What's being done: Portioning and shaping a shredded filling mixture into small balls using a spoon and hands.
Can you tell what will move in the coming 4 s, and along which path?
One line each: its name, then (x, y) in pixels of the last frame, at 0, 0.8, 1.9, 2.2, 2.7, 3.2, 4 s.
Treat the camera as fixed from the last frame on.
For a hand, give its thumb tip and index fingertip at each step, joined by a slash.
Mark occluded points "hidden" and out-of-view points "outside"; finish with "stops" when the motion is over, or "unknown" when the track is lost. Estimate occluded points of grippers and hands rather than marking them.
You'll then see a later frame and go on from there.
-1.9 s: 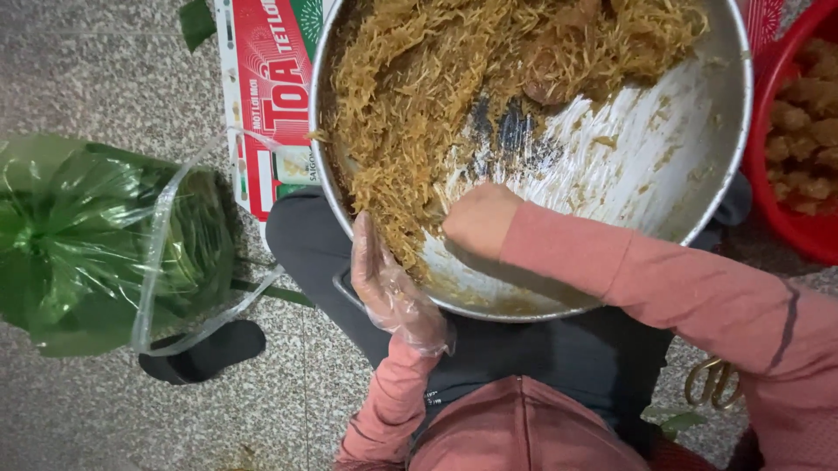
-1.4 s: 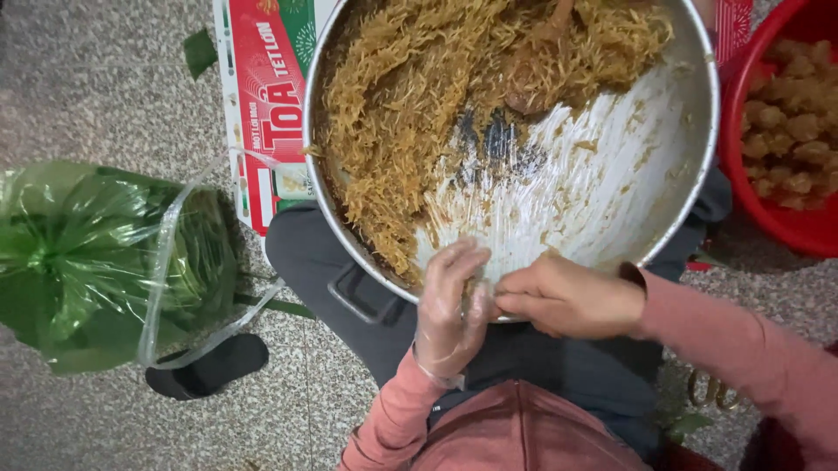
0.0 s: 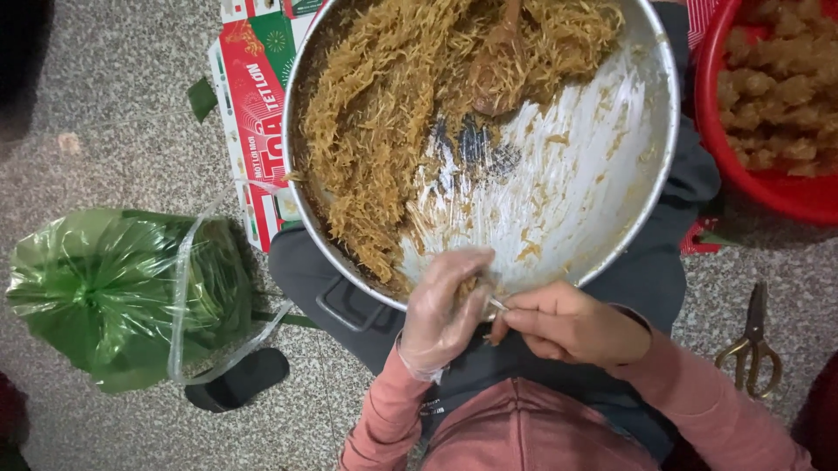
small metal spoon: (495, 302) (466, 316) (454, 262) (451, 247) (399, 234) (426, 271) (454, 295)
ball of shredded brown filling: (469, 289) (443, 262) hidden hidden hidden hidden hidden
ball of shredded brown filling: hidden hidden hidden hidden hidden (412, 271) (431, 294)
left hand: (490, 292)/(484, 252) (434, 254)/(455, 242) (644, 83)/(670, 11) (266, 278)/(269, 217) (331, 294)/(296, 259) (340, 289)/(313, 250) (414, 257)/(437, 231)
right hand: (507, 306)/(501, 336) (494, 331)/(483, 297) (572, 300)/(557, 287) (501, 270)/(474, 231) (414, 218)/(404, 206) (458, 276)/(464, 279) (488, 318)/(473, 308)

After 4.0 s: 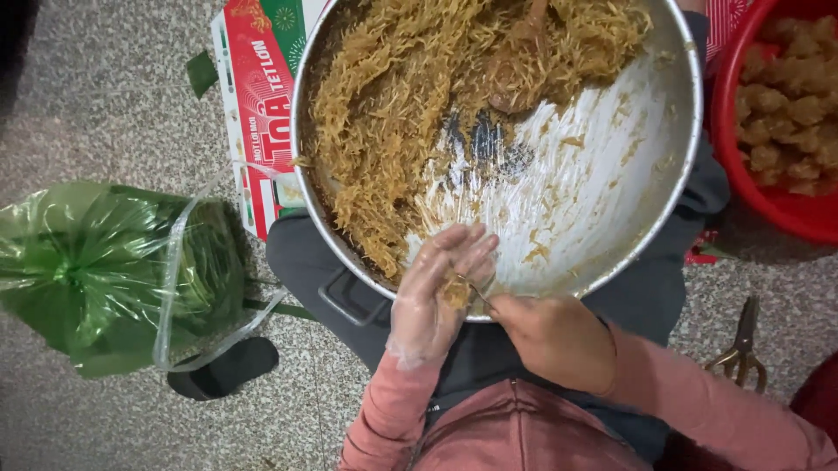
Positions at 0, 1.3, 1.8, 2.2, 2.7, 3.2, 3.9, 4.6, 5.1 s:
small metal spoon: (475, 294) hidden (439, 238) (402, 224) (407, 240) (450, 285) (491, 308) (510, 300) (575, 265)
ball of shredded brown filling: hidden hidden hidden hidden hidden (437, 285) (466, 282) (492, 284) hidden
left hand: (441, 253)/(465, 227) outside (336, 283)/(317, 232) (354, 291)/(314, 259) (349, 296)/(313, 259) (365, 298)/(341, 249) (426, 248)/(486, 235) (506, 313)/(517, 259) (517, 228)/(512, 198)
right hand: (510, 320)/(495, 309) (589, 320)/(567, 314) (480, 253)/(469, 237) (425, 229)/(423, 225) (437, 243)/(435, 230) (479, 289)/(490, 293) (518, 320)/(507, 296) (537, 325)/(516, 338) (598, 311)/(579, 305)

